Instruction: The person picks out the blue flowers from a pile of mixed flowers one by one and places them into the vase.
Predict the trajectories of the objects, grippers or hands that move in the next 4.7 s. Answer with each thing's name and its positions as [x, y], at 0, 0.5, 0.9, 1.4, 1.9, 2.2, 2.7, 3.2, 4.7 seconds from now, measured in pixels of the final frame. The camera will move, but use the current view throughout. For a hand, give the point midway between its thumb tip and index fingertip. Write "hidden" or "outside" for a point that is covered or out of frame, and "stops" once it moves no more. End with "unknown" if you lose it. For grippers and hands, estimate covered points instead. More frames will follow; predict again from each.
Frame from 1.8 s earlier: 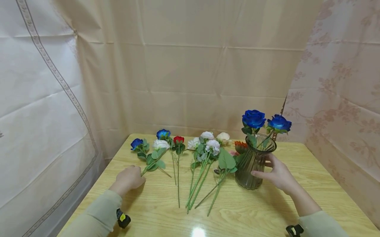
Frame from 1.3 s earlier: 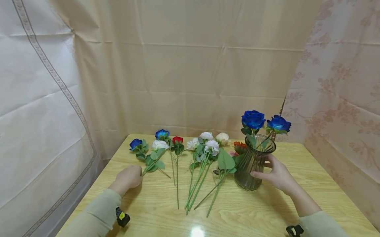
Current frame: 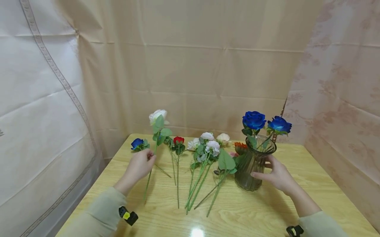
white rose with long leafy stem: [158, 135] [168, 137] [177, 139] [184, 143] [190, 153] stops
left hand: [156, 157] [168, 158] [177, 160] [184, 165] [187, 173] [190, 176] [189, 176] [190, 166] [171, 139]

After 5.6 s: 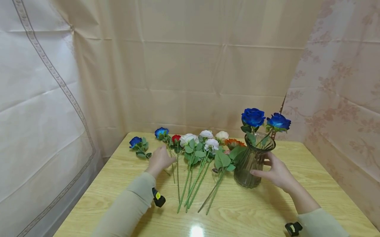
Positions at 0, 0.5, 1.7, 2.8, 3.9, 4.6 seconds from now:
blue rose with light blue base: [166, 140] [166, 140] [166, 139] [164, 128] [170, 115] [172, 118]
left hand: [172, 152] [174, 163] [168, 164] [168, 152] [173, 150] [173, 154]

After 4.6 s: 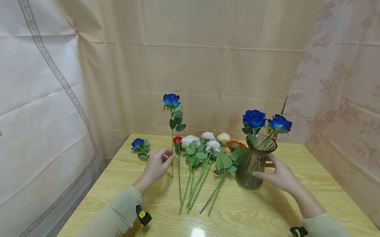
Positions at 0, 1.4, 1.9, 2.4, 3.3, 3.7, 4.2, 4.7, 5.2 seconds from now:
blue rose with light blue base: [173, 119] [186, 122] [195, 124] [202, 124] [209, 127] [213, 128] [217, 127] [221, 119] [240, 103]
left hand: [175, 155] [186, 161] [194, 165] [202, 166] unknown
right hand: [260, 162] [237, 164] [224, 158] [215, 150] [211, 147] [212, 149] [215, 149] [220, 142] [236, 129]

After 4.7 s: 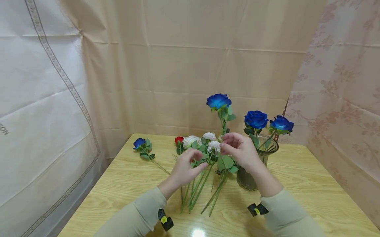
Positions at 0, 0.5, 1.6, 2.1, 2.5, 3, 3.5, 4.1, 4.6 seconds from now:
blue rose with light blue base: [223, 119] [242, 103] [313, 76] [324, 73] [314, 76] [304, 93] [299, 108] [293, 119] [277, 131]
left hand: [206, 161] [213, 152] [229, 143] [232, 137] [236, 137] [235, 140] [234, 145] [232, 152] [231, 157]
right hand: [222, 143] [238, 129] [295, 102] [305, 96] [300, 102] [292, 115] [288, 123] [282, 133] [270, 143]

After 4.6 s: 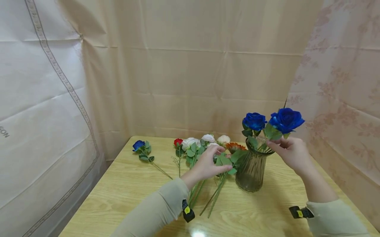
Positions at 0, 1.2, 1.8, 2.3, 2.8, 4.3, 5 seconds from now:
blue rose with light blue base: [275, 133] [274, 142] [277, 145] stops
left hand: [230, 159] [226, 160] [221, 151] [215, 145] [205, 143] [174, 146] [158, 140]
right hand: [268, 145] [271, 144] [285, 140] [293, 137] [292, 141] [259, 157] [257, 156]

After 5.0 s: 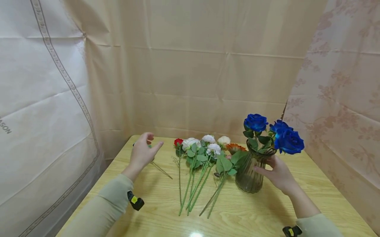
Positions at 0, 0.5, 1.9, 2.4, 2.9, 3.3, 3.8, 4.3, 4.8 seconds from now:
dark blue rose: [149, 155] [149, 155] hidden hidden hidden [145, 149] [151, 145] [159, 132] [166, 123]

